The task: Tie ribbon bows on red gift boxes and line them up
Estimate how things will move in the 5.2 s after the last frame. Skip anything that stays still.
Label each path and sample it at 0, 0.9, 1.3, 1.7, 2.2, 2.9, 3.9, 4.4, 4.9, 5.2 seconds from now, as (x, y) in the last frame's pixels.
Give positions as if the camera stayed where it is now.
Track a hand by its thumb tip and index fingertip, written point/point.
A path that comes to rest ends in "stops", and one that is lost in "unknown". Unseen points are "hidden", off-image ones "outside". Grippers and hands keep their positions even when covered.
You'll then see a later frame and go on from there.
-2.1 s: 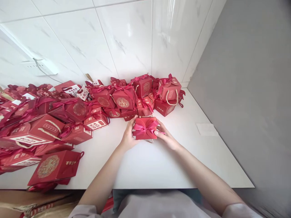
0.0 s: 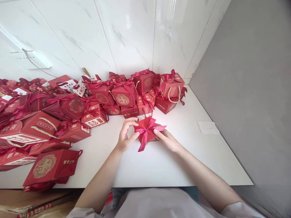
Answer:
small red gift box with pink ribbon bow: (147, 131) (144, 132) (142, 135) stops
left hand: (138, 133)/(137, 126) (137, 128)/(134, 136) (136, 126)/(129, 134) (136, 126)/(130, 135) (137, 127)/(132, 135) stops
right hand: (155, 129)/(149, 126) (148, 146)/(143, 142) (152, 145)/(147, 145) (151, 149)/(148, 144) (142, 144)/(140, 135) (145, 143)/(144, 138) (153, 129)/(152, 127) (142, 158)/(138, 151) (142, 150)/(139, 143) (144, 145)/(140, 135)

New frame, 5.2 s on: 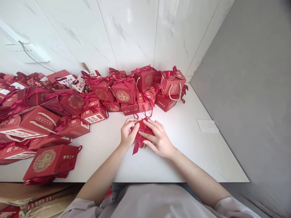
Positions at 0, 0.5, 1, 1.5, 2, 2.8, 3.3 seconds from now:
small red gift box with pink ribbon bow: (144, 133) (145, 133) (144, 130) (157, 116) (161, 111) (143, 126) (145, 124)
left hand: (138, 124)/(133, 132) (137, 127)/(132, 132) (133, 128)/(135, 116) (130, 119)/(132, 115) (133, 119)/(132, 115) (135, 132)/(134, 135) (124, 116)/(124, 113)
right hand: (144, 142)/(139, 132) (154, 137)/(154, 115) (150, 144)/(151, 117) (155, 129)/(170, 108) (160, 125)/(175, 104) (156, 131)/(158, 135) (148, 158)/(144, 155)

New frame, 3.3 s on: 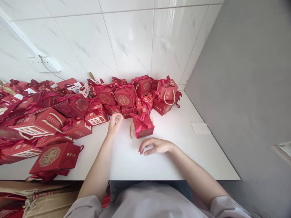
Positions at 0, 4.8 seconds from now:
red gift box with gold emblem, dark red ribbon and rope handle: (55, 159) (63, 159)
left hand: (125, 118)/(124, 116) (77, 161)/(57, 152)
right hand: (145, 155)/(141, 153) (139, 146)/(140, 148)

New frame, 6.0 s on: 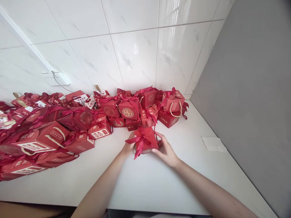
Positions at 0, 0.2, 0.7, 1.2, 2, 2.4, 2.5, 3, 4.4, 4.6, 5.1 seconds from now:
red gift box with gold emblem, dark red ribbon and rope handle: (145, 140) (148, 141) (150, 141) (148, 142) (150, 146) (147, 151) (146, 151) (150, 151) (152, 154) stops
left hand: (139, 137)/(143, 135) (138, 136)/(139, 139) (144, 145)/(143, 135) (139, 141)/(138, 144) (144, 147)/(146, 145) (141, 143)/(138, 147) (143, 146)/(139, 149) (142, 154)/(140, 154) (145, 150)/(145, 149) (145, 151)/(145, 150) (144, 149)/(145, 150)
right hand: (154, 149)/(155, 133) (161, 139)/(159, 132) (168, 139)/(161, 135) (159, 146)/(157, 140) (162, 151)/(161, 150) (161, 151)/(160, 153) (160, 150)/(159, 152) (166, 140)/(165, 141) (161, 149)/(166, 152) (161, 154)/(170, 164) (163, 155)/(168, 166)

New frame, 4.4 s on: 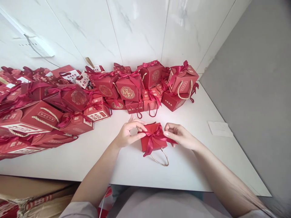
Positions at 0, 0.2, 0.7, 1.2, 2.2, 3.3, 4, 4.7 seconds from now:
left hand: (146, 134)/(145, 132) (145, 135)/(145, 134) (145, 133)/(146, 134) (145, 131)/(145, 133) (146, 134)/(149, 130) (143, 146)/(142, 147) (142, 145)/(137, 149) (145, 147)/(140, 150)
right hand: (163, 133)/(168, 136) (163, 138)/(171, 147) (165, 139)/(169, 149) (168, 140)/(170, 149) (166, 139)/(161, 135) (165, 138)/(169, 141) (168, 127)/(172, 135) (166, 131)/(170, 138)

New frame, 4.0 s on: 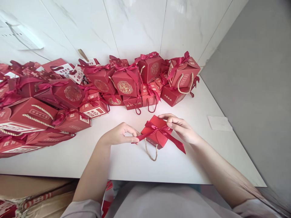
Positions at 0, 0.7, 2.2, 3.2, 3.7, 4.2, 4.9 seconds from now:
red gift box with gold emblem, dark red ribbon and rope handle: (156, 132) (157, 133) (159, 134) (161, 136) (162, 136) stops
left hand: (140, 142)/(135, 146) (144, 144)/(139, 147) (145, 151)/(143, 151) (141, 121)/(138, 125) (161, 133)/(160, 133) (160, 133)/(160, 134) (161, 135)/(160, 135)
right hand: (167, 123)/(171, 131) (165, 127)/(169, 134) (164, 125)/(170, 132) (165, 125)/(170, 134) (170, 122)/(167, 132) (166, 122)/(167, 132) (166, 126)/(167, 136)

